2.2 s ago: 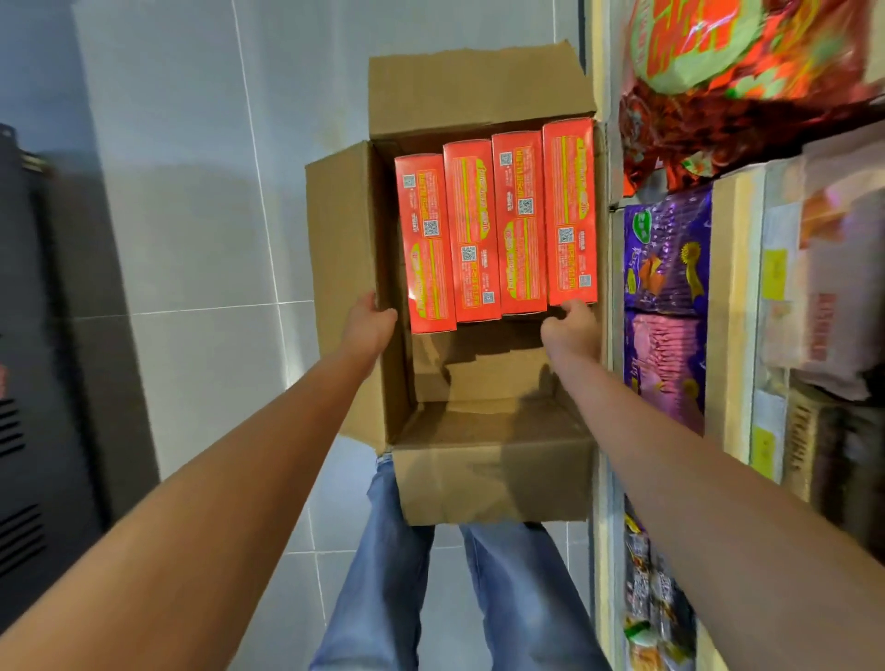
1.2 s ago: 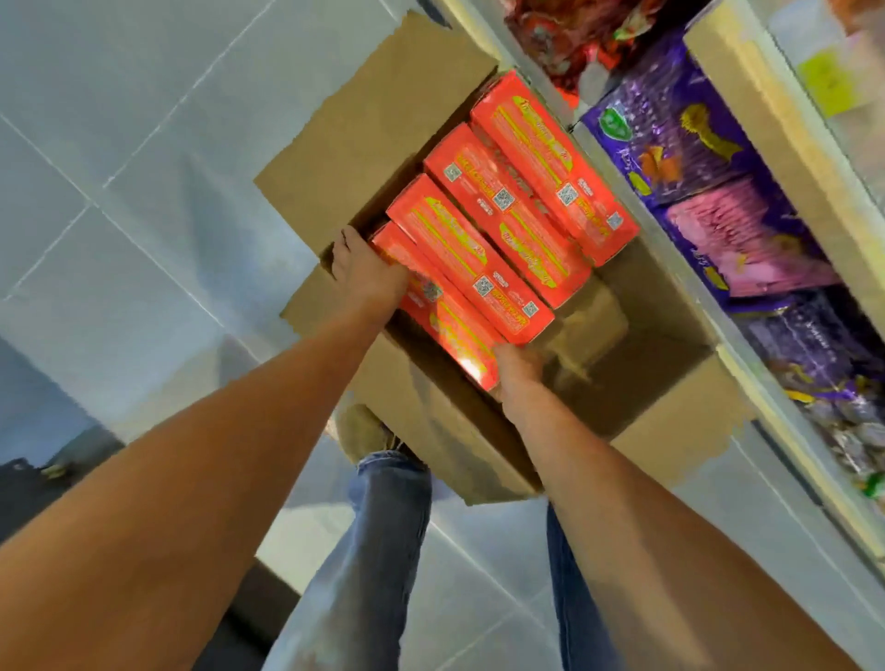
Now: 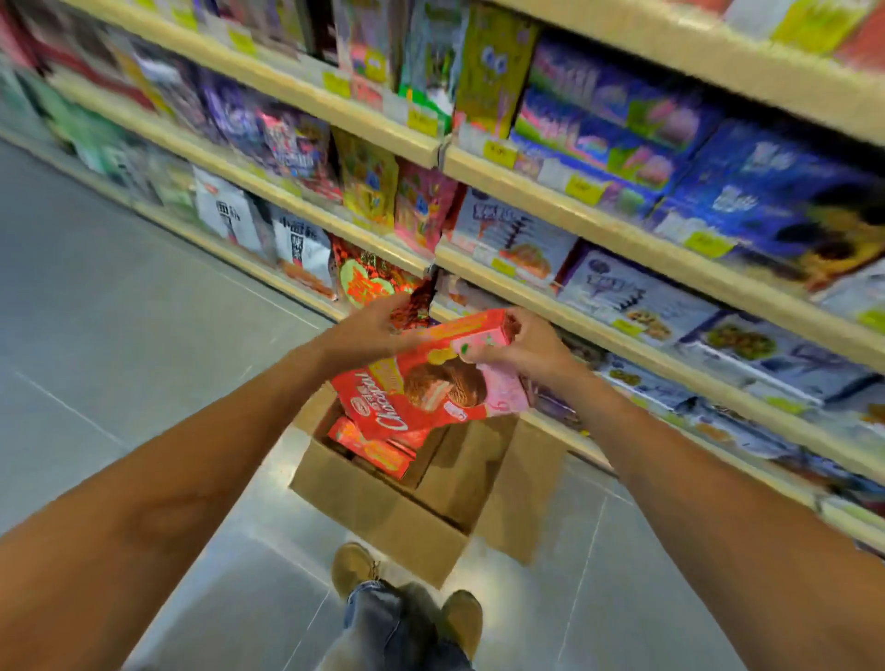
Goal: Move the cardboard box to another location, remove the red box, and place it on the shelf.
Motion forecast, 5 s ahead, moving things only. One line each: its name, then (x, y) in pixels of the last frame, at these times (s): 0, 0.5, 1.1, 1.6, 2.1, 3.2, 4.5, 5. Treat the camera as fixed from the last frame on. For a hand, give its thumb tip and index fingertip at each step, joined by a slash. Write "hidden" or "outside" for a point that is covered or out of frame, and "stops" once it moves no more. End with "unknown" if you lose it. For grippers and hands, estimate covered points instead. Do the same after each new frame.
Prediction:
red and pink choco pie box: (431, 376) (667, 203) outside hidden hidden outside hidden hidden
left hand: (427, 335)/(406, 287) (746, 187)/(682, 62) unknown
right hand: (462, 360)/(480, 325) outside/(827, 13) unknown

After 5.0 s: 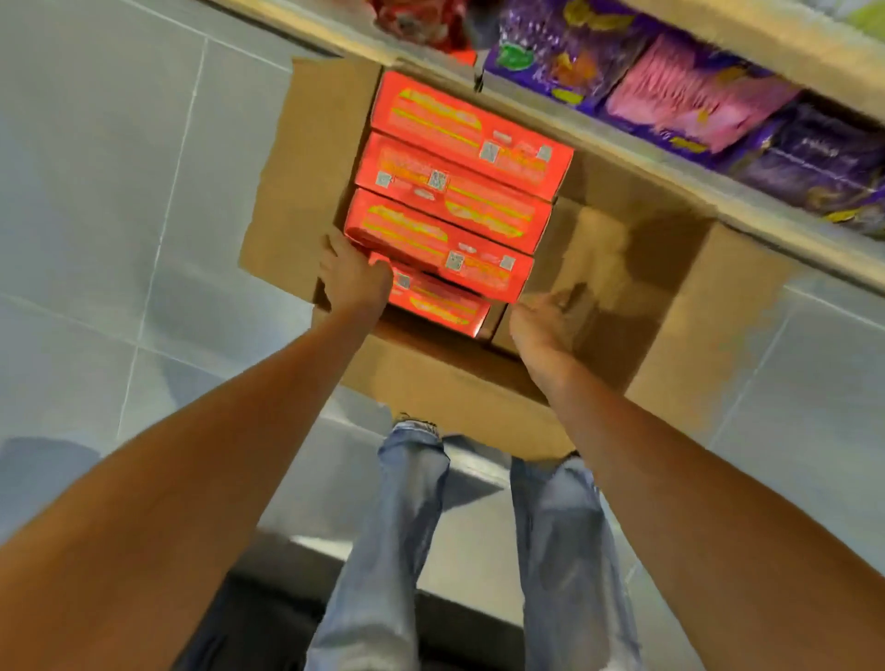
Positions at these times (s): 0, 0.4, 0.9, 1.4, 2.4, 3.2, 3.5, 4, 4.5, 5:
red and pink choco pie box: (438, 246) (433, 254) (479, 332) hidden hidden hidden hidden hidden hidden hidden
left hand: (380, 264)/(343, 247) (372, 264)/(358, 253) (396, 256)/(376, 266) outside unknown
right hand: (516, 307)/(534, 297) (507, 285)/(514, 272) (535, 301)/(559, 298) unknown

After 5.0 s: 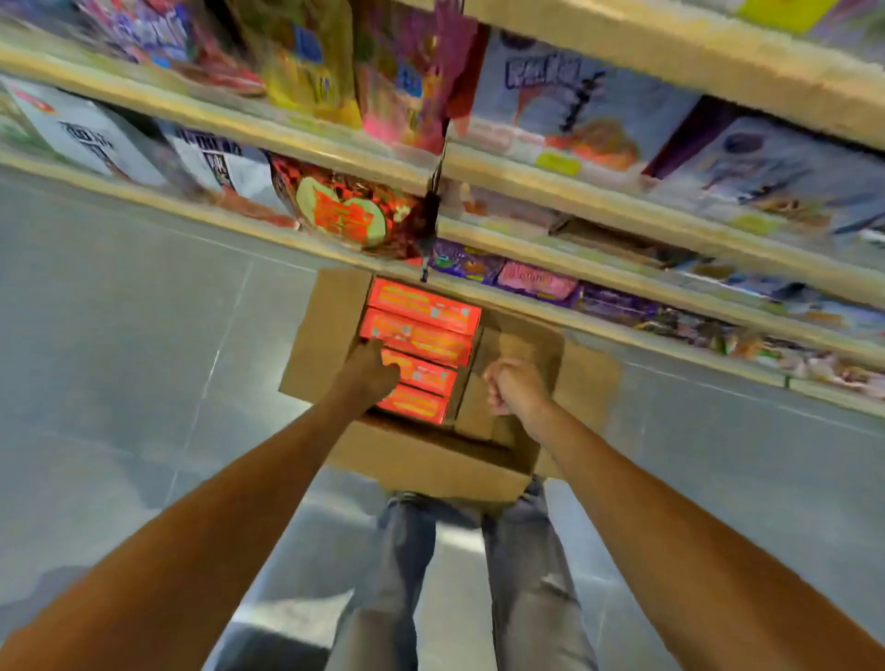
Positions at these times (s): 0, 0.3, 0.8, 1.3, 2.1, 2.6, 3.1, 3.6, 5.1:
red and pink choco pie box: (416, 338) (416, 338) (413, 340) (439, 368) (479, 351) (738, 363) hidden hidden hidden
left hand: (395, 371)/(392, 359) (393, 382)/(388, 370) (373, 361)/(364, 348) (394, 345)/(383, 353) (541, 366)/(527, 292) (687, 15)/outside unknown
right hand: (499, 382)/(489, 381) (464, 387)/(458, 387) (453, 370)/(458, 361) (473, 378)/(476, 367) (588, 287)/(557, 321) (817, 116)/(802, 0) unknown

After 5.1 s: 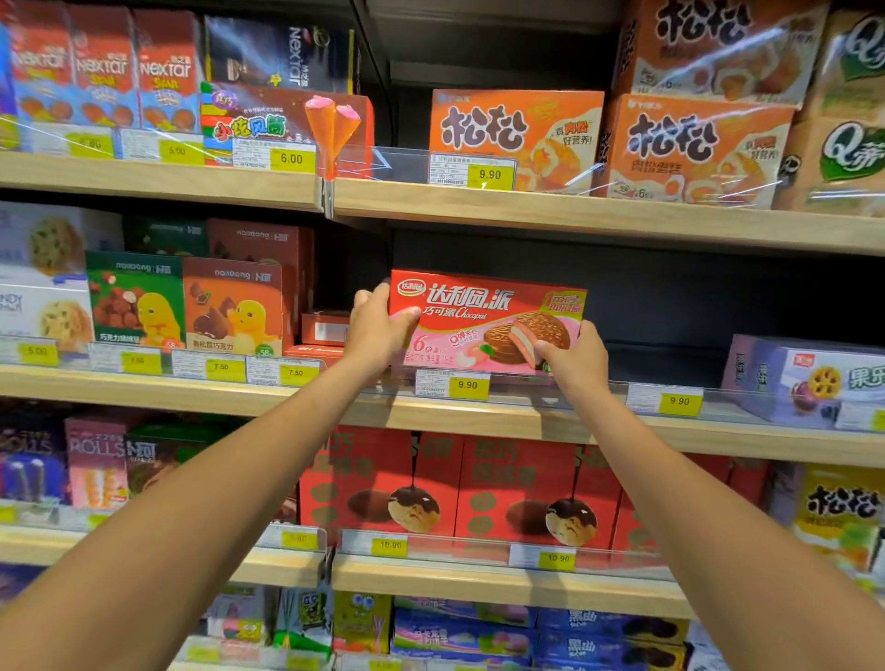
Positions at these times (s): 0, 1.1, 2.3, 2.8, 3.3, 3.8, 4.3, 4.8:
red and pink choco pie box: (484, 324) (469, 351) (478, 393) stops
left hand: (415, 305)/(400, 294) (398, 337)/(367, 312) (388, 549)/(388, 530) outside outside outside outside outside
right hand: (537, 340)/(561, 330) (527, 354)/(556, 344) (451, 552)/(445, 543) outside outside outside outside outside

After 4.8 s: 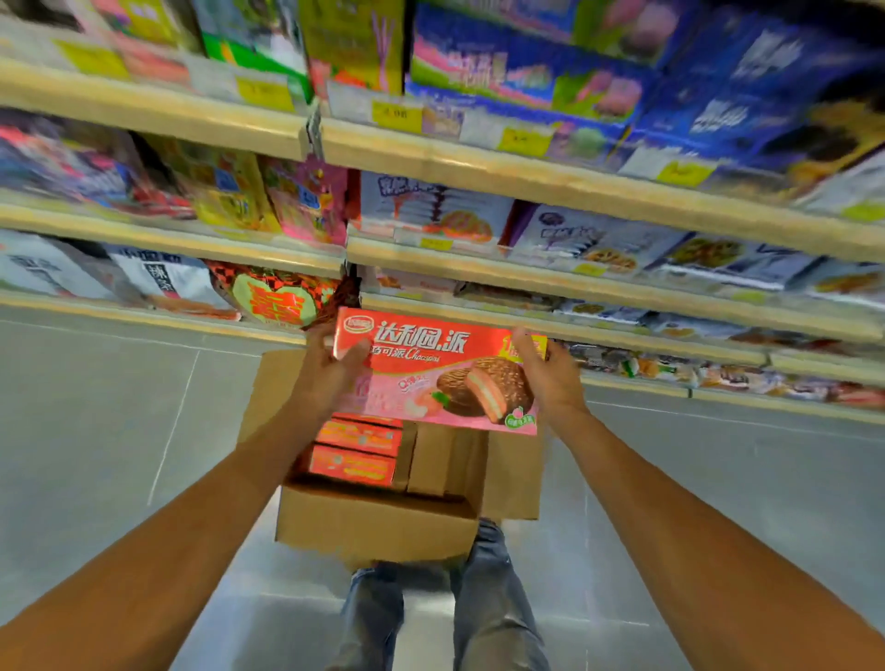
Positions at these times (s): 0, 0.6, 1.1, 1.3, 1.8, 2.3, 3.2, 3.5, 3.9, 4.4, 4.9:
red and green choco pie box: (351, 466) (351, 466) (351, 466) (351, 466) (351, 466) (351, 466) (351, 466) (351, 466) (351, 466) (351, 466) (342, 447)

